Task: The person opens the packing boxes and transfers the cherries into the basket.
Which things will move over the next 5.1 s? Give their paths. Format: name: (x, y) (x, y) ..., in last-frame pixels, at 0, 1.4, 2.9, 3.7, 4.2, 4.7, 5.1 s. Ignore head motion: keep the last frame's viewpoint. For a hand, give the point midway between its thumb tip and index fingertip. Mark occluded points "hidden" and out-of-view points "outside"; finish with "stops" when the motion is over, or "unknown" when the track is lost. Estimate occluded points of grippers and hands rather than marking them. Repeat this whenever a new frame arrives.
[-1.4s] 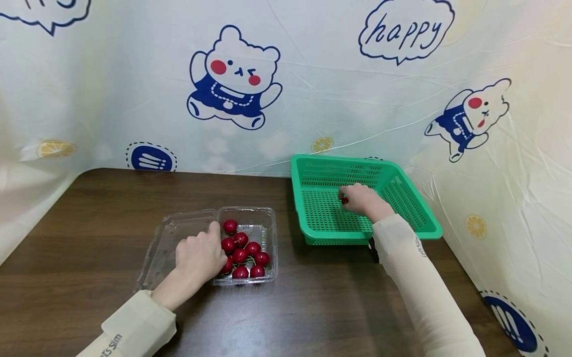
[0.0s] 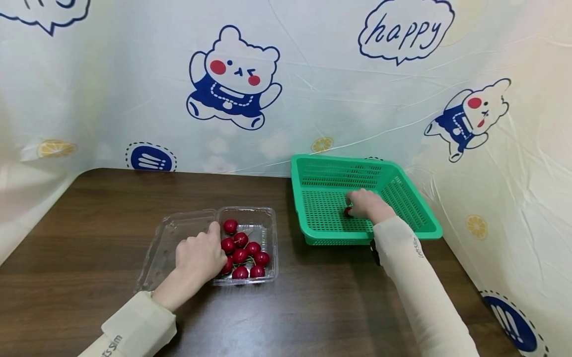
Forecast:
right hand: (339, 209) (334, 196) (281, 188) (249, 211) (240, 227) (233, 238) (230, 243)

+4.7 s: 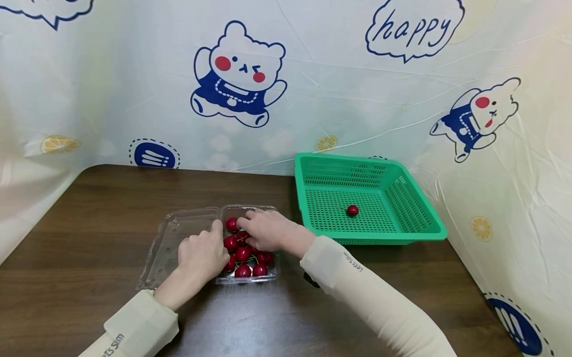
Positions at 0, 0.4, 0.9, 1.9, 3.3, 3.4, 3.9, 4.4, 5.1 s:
red cherry: (242, 237) (242, 239) (243, 242) (244, 242) (244, 240) (245, 239) (251, 230) (257, 218) (275, 194)
right hand: (236, 236) (233, 241) (237, 245) (237, 243) (238, 241) (239, 240) (241, 234) (245, 224) (261, 199)

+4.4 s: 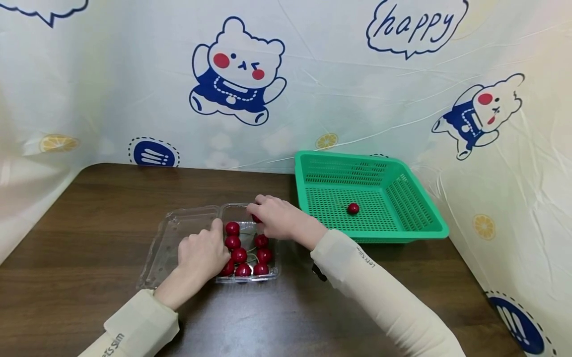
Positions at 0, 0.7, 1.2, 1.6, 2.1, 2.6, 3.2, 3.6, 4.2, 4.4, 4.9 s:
red cherry: (256, 217) (275, 193) (294, 178) (307, 172) (323, 175) (337, 176) (355, 185) (365, 191) (369, 200) (369, 201) (367, 207)
right hand: (245, 223) (261, 198) (279, 184) (293, 178) (310, 180) (323, 180) (343, 187) (354, 192) (359, 203) stops

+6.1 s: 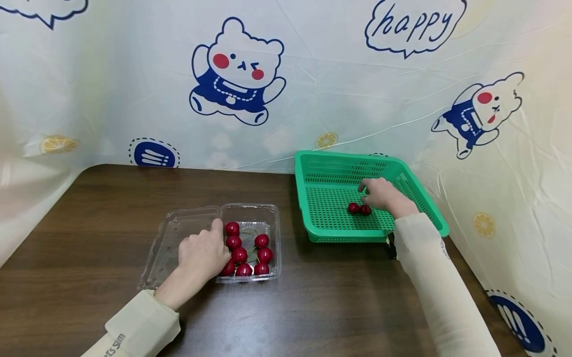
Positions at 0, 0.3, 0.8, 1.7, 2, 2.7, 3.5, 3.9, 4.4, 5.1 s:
right hand: (352, 196) (348, 194) (348, 187) (304, 179) (291, 178) (260, 196) (235, 226) (226, 233) (231, 234) (231, 235)

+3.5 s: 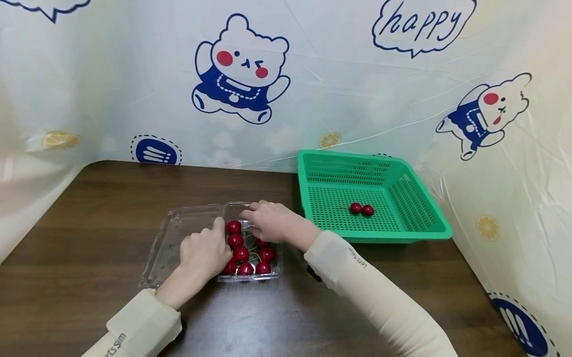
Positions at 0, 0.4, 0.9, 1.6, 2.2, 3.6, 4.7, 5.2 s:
red cherry: (233, 227) (232, 228) (239, 230) hidden hidden hidden hidden (256, 214)
right hand: (237, 225) (228, 232) (233, 233) (233, 234) (236, 237) (237, 237) (239, 225) (244, 217)

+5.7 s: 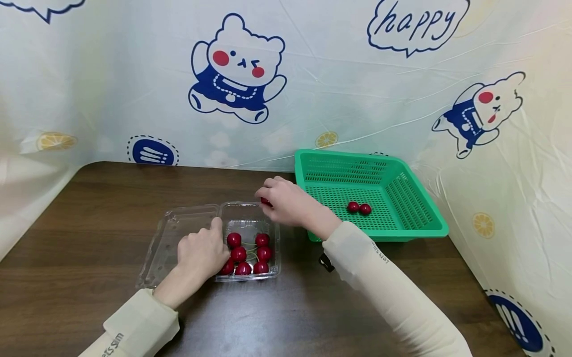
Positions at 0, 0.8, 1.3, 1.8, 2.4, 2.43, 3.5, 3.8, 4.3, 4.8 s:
red cherry: (265, 200) (288, 185) (305, 178) (320, 178) (339, 177) (340, 178) (357, 192) (361, 198) (361, 203) (359, 206)
right hand: (250, 204) (273, 189) (289, 182) (304, 181) (324, 180) (325, 180) (344, 195) (349, 200) (350, 206) (347, 209)

